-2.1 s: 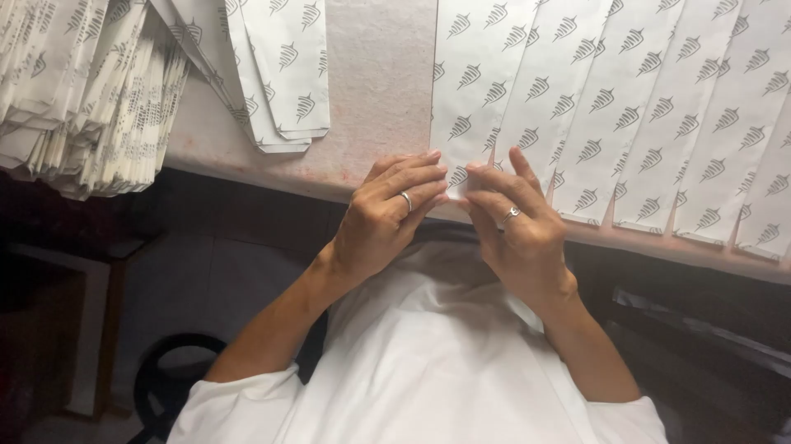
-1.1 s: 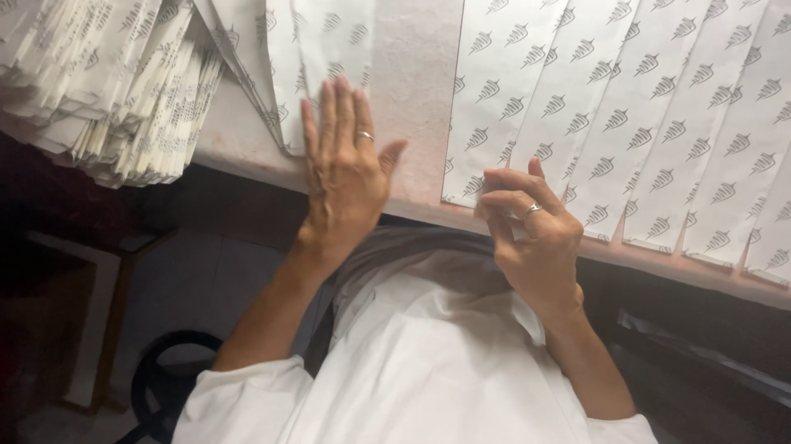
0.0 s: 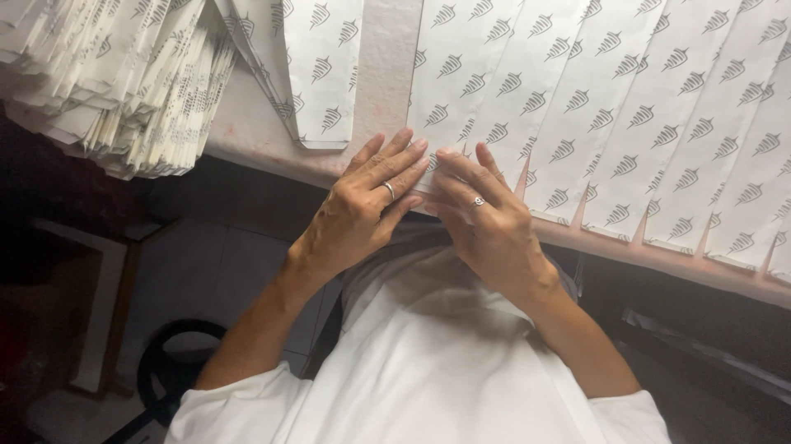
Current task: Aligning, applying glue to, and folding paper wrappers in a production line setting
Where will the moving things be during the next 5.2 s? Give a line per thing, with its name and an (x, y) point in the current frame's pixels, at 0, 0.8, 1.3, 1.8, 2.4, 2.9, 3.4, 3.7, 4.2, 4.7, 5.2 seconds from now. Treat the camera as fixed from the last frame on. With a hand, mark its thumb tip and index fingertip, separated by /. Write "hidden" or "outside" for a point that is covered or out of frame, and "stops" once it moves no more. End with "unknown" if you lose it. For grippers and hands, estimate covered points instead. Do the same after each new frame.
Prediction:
white printed paper wrapper: (324, 52) (324, 52) (324, 52) (378, 56) (368, 61) (355, 61) stops
white printed paper wrapper: hidden hidden hidden (298, 51) (298, 51) (298, 51) (298, 51) (308, 43) (293, 45) (288, 64) (290, 77)
thin bunch of printed paper wrappers: (258, 44) (258, 44) (258, 44) (258, 44) (258, 44) (258, 44) (258, 44) (253, 41) (237, 19) (241, 18) (213, 23)
left hand: (420, 193)/(430, 159) (416, 174)/(418, 163) (377, 141)/(385, 120) (416, 171)/(392, 126) (358, 182)/(362, 155) (350, 172)/(354, 162) (334, 148)/(344, 148) (291, 67)/(218, 35) (259, 42)/outside (276, 76)/(242, 15) (149, 21)/outside
right hand: (429, 202)/(435, 180) (440, 183)/(441, 186) (441, 186)/(440, 186) (443, 188)/(440, 188) (391, 181)/(381, 167) (370, 173)/(367, 172) (379, 166)/(377, 169) (378, 162)/(377, 180) (381, 161)/(381, 180) (378, 162)/(360, 154) (379, 163)/(364, 163)

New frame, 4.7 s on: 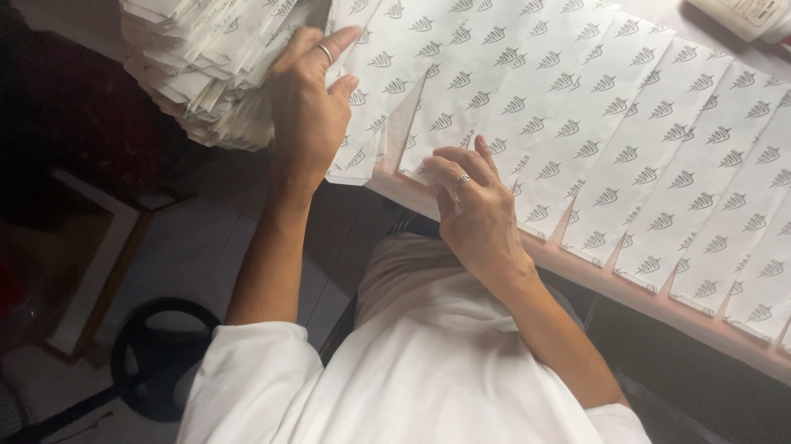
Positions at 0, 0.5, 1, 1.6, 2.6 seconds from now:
white printed paper wrapper: (391, 74) (415, 84) (415, 84) (423, 87) (396, 68)
thin bunch of printed paper wrappers: (342, 27) (327, 27) (182, 19) (168, 28) (168, 28)
left hand: (360, 83)/(352, 25) (284, 15)/outside (277, 9)/outside (400, 154)/(412, 104) (372, 164)/(368, 144)
right hand: (439, 176)/(427, 165) (440, 177)/(429, 174) (439, 183)/(427, 175) (438, 179)/(426, 176) (404, 177)/(393, 159)

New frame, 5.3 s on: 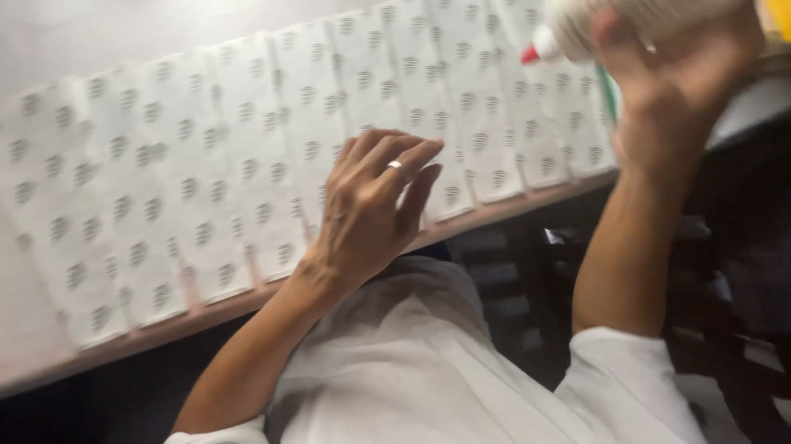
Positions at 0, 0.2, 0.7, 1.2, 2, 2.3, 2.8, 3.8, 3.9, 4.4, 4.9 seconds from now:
white glue bottle with red nozzle: (637, 17) (764, 114) (726, 157) (711, 152) (681, 160) (695, 158) (722, 166) (714, 160) (737, 167) (665, 164) (641, 169)
left hand: (436, 165)/(440, 151) (553, 156)/(553, 142) (570, 159)/(566, 174) (567, 175)/(570, 173) (566, 173)/(568, 174) (565, 173)/(569, 175) (582, 160)/(572, 168) (547, 166)/(565, 170) (546, 161)/(571, 154) (530, 188)/(519, 184) (546, 194)/(514, 190)
right hand: (648, 42)/(765, 16) (738, 120)/outside (707, 159)/(730, 157) (689, 153)/(723, 150) (666, 161)/(698, 152) (676, 159)/(702, 157) (707, 165)/(728, 166) (696, 159)/(724, 162) (717, 164)/(745, 158) (651, 170)/(667, 163) (626, 174)/(658, 159)

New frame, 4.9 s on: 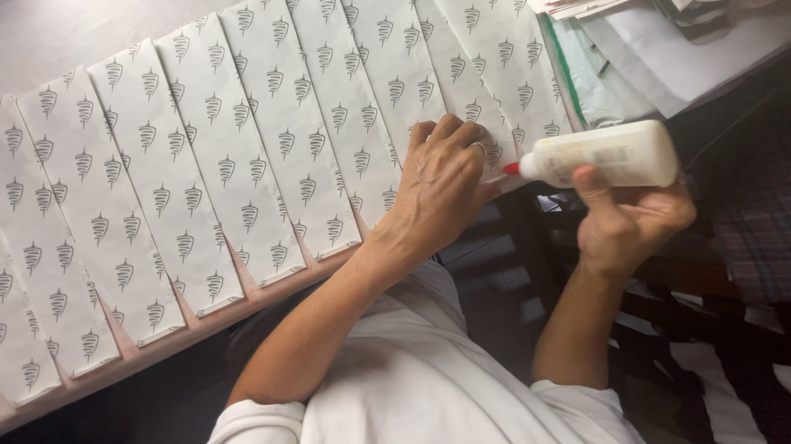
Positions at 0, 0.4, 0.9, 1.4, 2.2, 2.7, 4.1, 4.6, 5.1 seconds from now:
white glue bottle with red nozzle: (598, 158) (581, 159) (636, 158) (540, 169) (518, 174) (575, 169) (452, 191) (505, 181) (414, 206)
left hand: (501, 185)/(465, 182) (508, 172)/(477, 171) (471, 162)/(463, 149) (454, 206)/(431, 184) (420, 185)/(431, 192) (413, 187)/(417, 174) (365, 209)/(375, 217) (325, 218)/(334, 223) (338, 257)/(318, 256)
right hand: (583, 163)/(620, 144) (565, 167)/(594, 154) (621, 162)/(652, 145) (520, 181)/(557, 162) (502, 187)/(534, 178) (564, 177)/(606, 156) (441, 207)/(471, 195) (497, 194)/(530, 179) (402, 228)/(438, 204)

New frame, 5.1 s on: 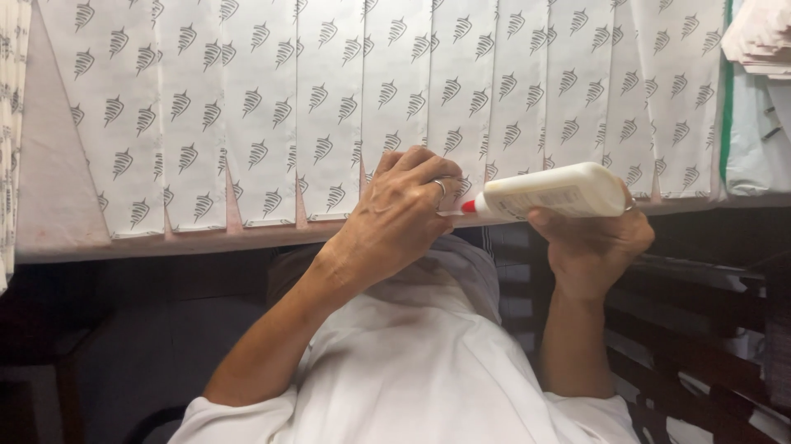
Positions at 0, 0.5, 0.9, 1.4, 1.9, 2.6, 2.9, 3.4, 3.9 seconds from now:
white glue bottle with red nozzle: (550, 194) (589, 195) (526, 194) (555, 187) (456, 187) (466, 189) (516, 187) (451, 180) (391, 184)
left hand: (457, 215)/(440, 208) (457, 196)/(451, 198) (428, 188)/(447, 194) (389, 177)/(379, 200) (393, 224)/(373, 214) (374, 195)/(384, 206) (355, 193)/(366, 216) (334, 215)/(318, 214) (325, 221)/(320, 212)
right hand: (531, 210)/(573, 200) (573, 206)/(604, 217) (513, 211)/(557, 193) (548, 206)/(596, 218) (443, 208)/(486, 175) (472, 209)/(524, 174) (505, 203)/(551, 196) (440, 199)/(487, 178) (379, 203)/(419, 167)

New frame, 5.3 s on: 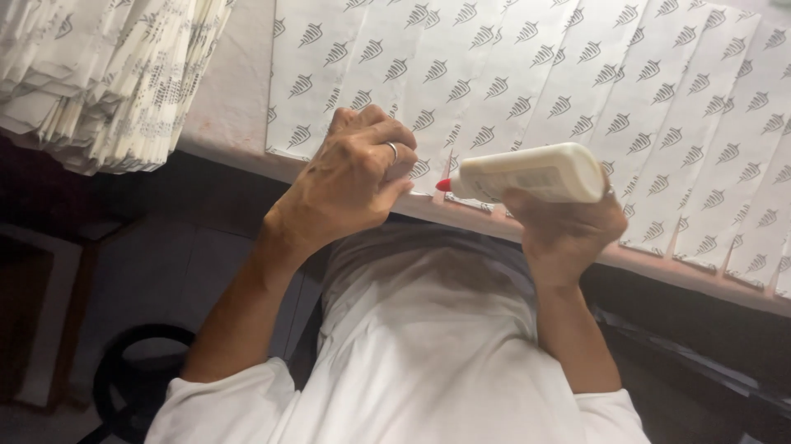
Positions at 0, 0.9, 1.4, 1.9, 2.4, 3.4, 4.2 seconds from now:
white glue bottle with red nozzle: (528, 176) (505, 172) (514, 175) (444, 144) (386, 133) (432, 145) (328, 114)
left hand: (412, 182)/(406, 175) (410, 181)/(404, 174) (382, 160)/(401, 175) (344, 165)/(336, 156) (334, 181)/(330, 154) (324, 144)/(332, 149) (275, 156)/(269, 133)
right hand: (507, 189)/(564, 167) (485, 187)/(528, 171) (494, 187)/(540, 165) (432, 162)/(471, 137) (374, 154)/(404, 132) (415, 161)/(449, 137) (317, 139)/(347, 118)

